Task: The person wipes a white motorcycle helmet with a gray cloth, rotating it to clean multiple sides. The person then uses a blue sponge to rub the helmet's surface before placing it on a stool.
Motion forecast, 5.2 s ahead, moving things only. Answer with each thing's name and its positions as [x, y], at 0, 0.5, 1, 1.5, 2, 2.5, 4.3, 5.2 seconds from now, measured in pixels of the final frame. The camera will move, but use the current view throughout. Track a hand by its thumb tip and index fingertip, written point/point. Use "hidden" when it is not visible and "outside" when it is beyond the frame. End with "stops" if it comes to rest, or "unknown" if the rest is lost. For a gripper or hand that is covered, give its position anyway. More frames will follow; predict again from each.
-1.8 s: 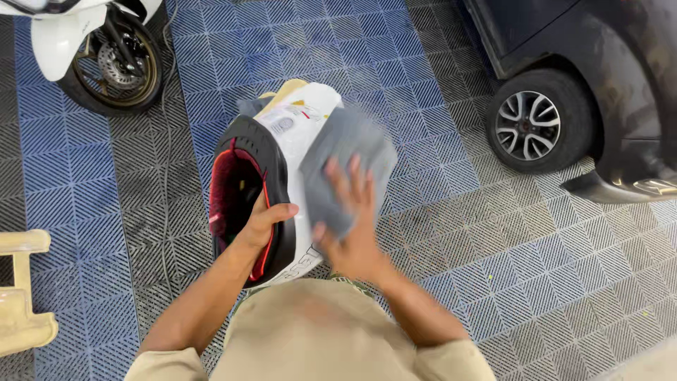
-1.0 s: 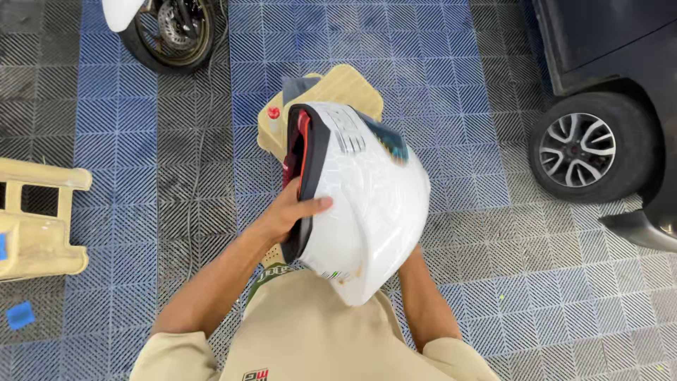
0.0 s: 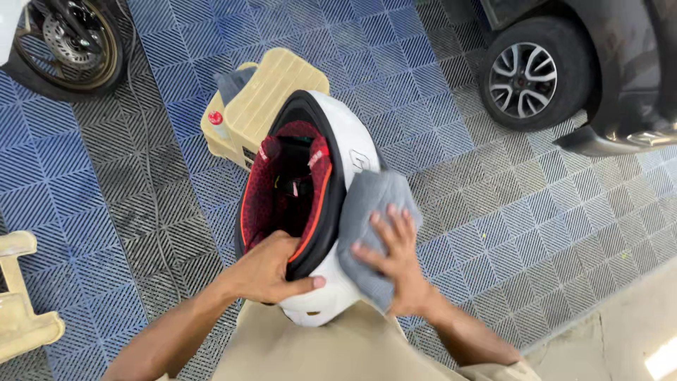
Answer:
white motorcycle helmet: [309, 206] [333, 214] [287, 206] [254, 221] [131, 253] [302, 151] [275, 89] [275, 89]
gray microfiber cloth: [378, 228] [366, 213] [357, 201] [259, 190] [246, 249] hidden [379, 262] [346, 256]
left hand: [320, 283]/[313, 266] [313, 299]/[305, 279] [292, 234]/[285, 231] [227, 214]/[232, 212] [83, 274]/[100, 252] [231, 164]/[253, 156] [186, 209]/[191, 221] [215, 330]/[219, 330]
right hand: [356, 308]/[350, 248] [354, 148]/[323, 160] [346, 231]/[357, 189] [234, 232]/[227, 195] [244, 259]/[241, 247] [330, 96]/[306, 103] [372, 263]/[368, 239] [339, 228]/[342, 234]

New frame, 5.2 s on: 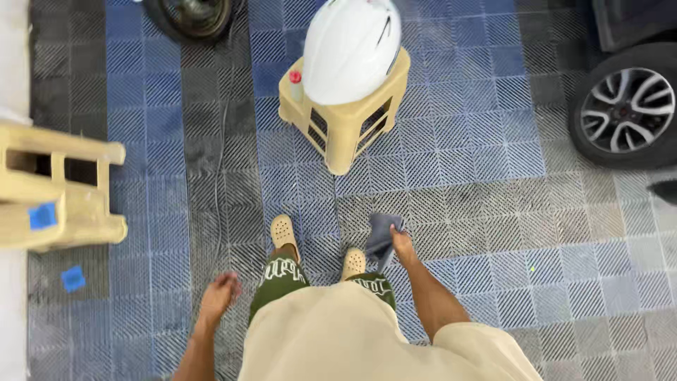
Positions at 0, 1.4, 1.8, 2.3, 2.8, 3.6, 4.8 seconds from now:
gray microfiber cloth: [382, 237] [356, 150] [394, 128] [390, 133] [385, 139] [367, 124] [369, 229]
left hand: [244, 264]/[247, 267] [334, 52]/[349, 1] [344, 65]/[363, 16] [357, 61]/[378, 10] [347, 54]/[373, 6] [321, 68]/[341, 14] [202, 137]/[200, 139]
right hand: [382, 207]/[383, 215] [376, 101]/[373, 111] [399, 64]/[412, 61] unknown

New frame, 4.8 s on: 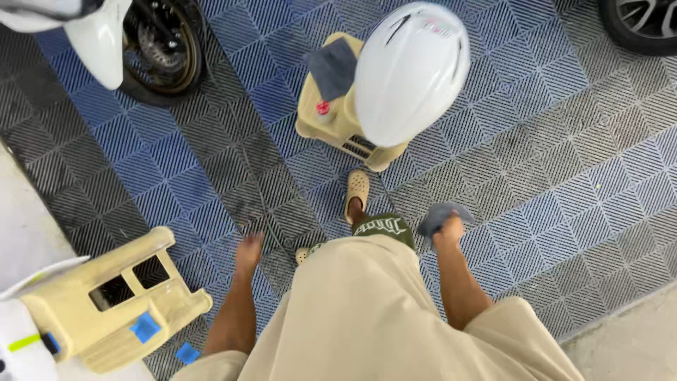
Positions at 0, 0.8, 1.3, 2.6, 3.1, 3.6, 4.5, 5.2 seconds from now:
gray microfiber cloth: [442, 219] [280, 153] outside [320, 61] stops
blue suede-wrapped applicator sponge: hidden hidden hidden outside outside [112, 335] [48, 354] [7, 348]
left hand: [273, 218]/[270, 219] [253, 311]/[263, 306] [211, 294]/[220, 290] outside outside [96, 354]/[92, 330] [39, 380]/[34, 347] [21, 354]/[8, 338]
right hand: [459, 190]/[448, 185] [239, 148]/[263, 144] [264, 42]/[260, 33] [100, 322]/[112, 311] [105, 290]/[108, 278] [116, 325]/[112, 308] [58, 346]/[49, 333] [33, 364]/[11, 348]

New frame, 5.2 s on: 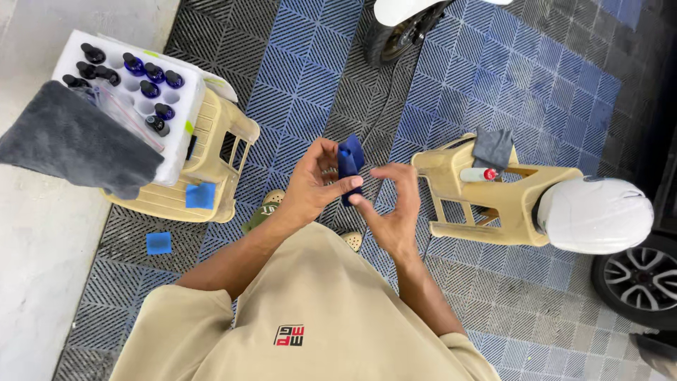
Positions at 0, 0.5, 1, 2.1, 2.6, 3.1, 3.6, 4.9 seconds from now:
blue suede-wrapped applicator sponge: [349, 167] [384, 196] [399, 213] [401, 217] [405, 212] [385, 207] [353, 203] [339, 180]
small black bottle: [157, 125] [157, 125] [157, 125] [157, 125] [157, 125] [157, 125] [157, 125] [133, 109]
left hand: [358, 182]/[344, 158] [370, 200]/[378, 184] [383, 219]/[393, 193] [382, 224]/[384, 196] [384, 220]/[382, 191] [381, 221]/[383, 193] [356, 213]/[351, 189] [156, 108]/[126, 84]
right hand: [354, 197]/[376, 176] [403, 210]/[401, 193] [412, 208]/[412, 197] [410, 232]/[424, 205] [401, 226]/[414, 199] [382, 225]/[391, 209] [363, 209]/[369, 204] [342, 192]/[344, 169]

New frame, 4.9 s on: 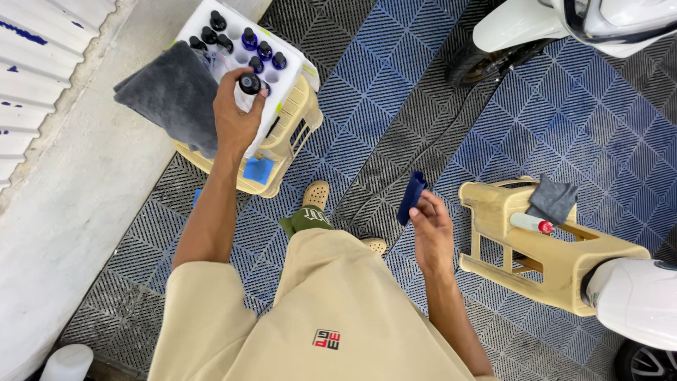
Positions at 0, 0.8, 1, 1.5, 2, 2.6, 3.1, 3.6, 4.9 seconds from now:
blue suede-wrapped applicator sponge: [411, 198] [442, 177] [436, 172] [416, 164] [391, 167] [422, 211] [434, 238] [477, 276] outside
small black bottle: [250, 84] [453, 188] [446, 183] [413, 163] [381, 146] [243, 61] [289, 72] hidden hidden
left hand: [270, 88]/[253, 60] [422, 195]/[469, 171] [417, 189]/[461, 166] [389, 172]/[430, 148] [368, 158]/[393, 126] [269, 61]/[250, 37] [304, 62]/[296, 35] [344, 104]/[331, 87] [589, 286]/[582, 281]
right hand: [411, 211]/[420, 189] [453, 196]/[451, 156] [448, 191]/[446, 151] [428, 182]/[425, 143] [405, 182]/[399, 146] [432, 225]/[427, 194] [442, 251]/[441, 228] [483, 292]/[484, 270] outside

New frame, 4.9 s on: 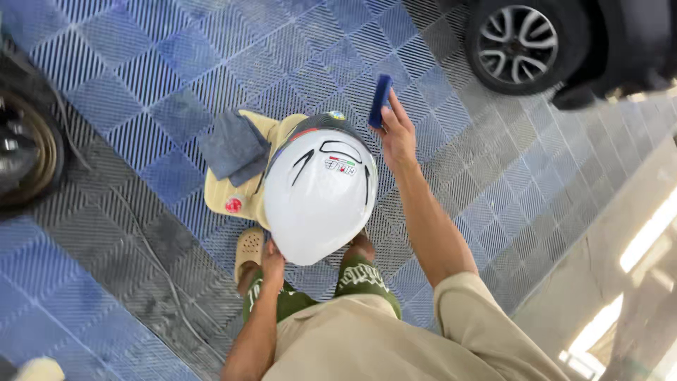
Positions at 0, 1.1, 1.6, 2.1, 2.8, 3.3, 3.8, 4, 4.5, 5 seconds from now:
white motorcycle helmet: [319, 190] [364, 198] [301, 220] [281, 247] [350, 300] [305, 293] [326, 335] [360, 352] [301, 365] [303, 310]
blue suede-wrapped applicator sponge: [380, 101] [390, 93] [428, 114] [448, 150] outside [429, 188] [403, 163] [400, 308] [390, 232] [376, 344]
left hand: [285, 225]/[287, 216] [279, 298]/[274, 247] [235, 339]/[222, 265] [232, 370]/[207, 289] outside/[233, 333] outside/[236, 321] [312, 356]/outside [333, 364]/outside outside outside/[167, 379]
right hand: [381, 101]/[385, 77] [399, 107]/[373, 101] [434, 164]/[435, 134] [440, 194]/[446, 189] [500, 361]/outside [436, 231]/[427, 213] [412, 193]/[409, 175] [421, 313]/[423, 314] [390, 278]/[395, 266] [395, 309]/[404, 299]

